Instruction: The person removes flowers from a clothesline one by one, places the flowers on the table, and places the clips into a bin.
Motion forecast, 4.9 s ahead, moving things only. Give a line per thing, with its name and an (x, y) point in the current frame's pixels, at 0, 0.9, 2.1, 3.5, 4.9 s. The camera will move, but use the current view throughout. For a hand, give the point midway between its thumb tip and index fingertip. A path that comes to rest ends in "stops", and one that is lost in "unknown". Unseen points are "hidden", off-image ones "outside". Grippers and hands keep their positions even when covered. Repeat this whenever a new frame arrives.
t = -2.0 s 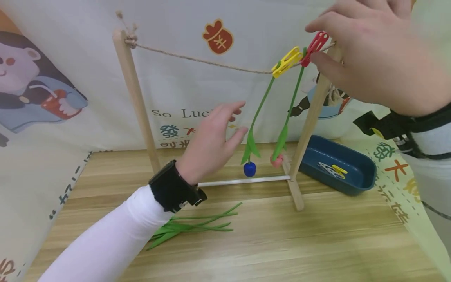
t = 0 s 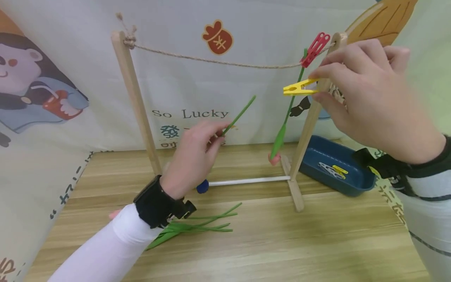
blue tulip: hidden (169, 193) (136, 216) (139, 230) (107, 236)
yellow clothespin: hidden (325, 149) (336, 168) stops

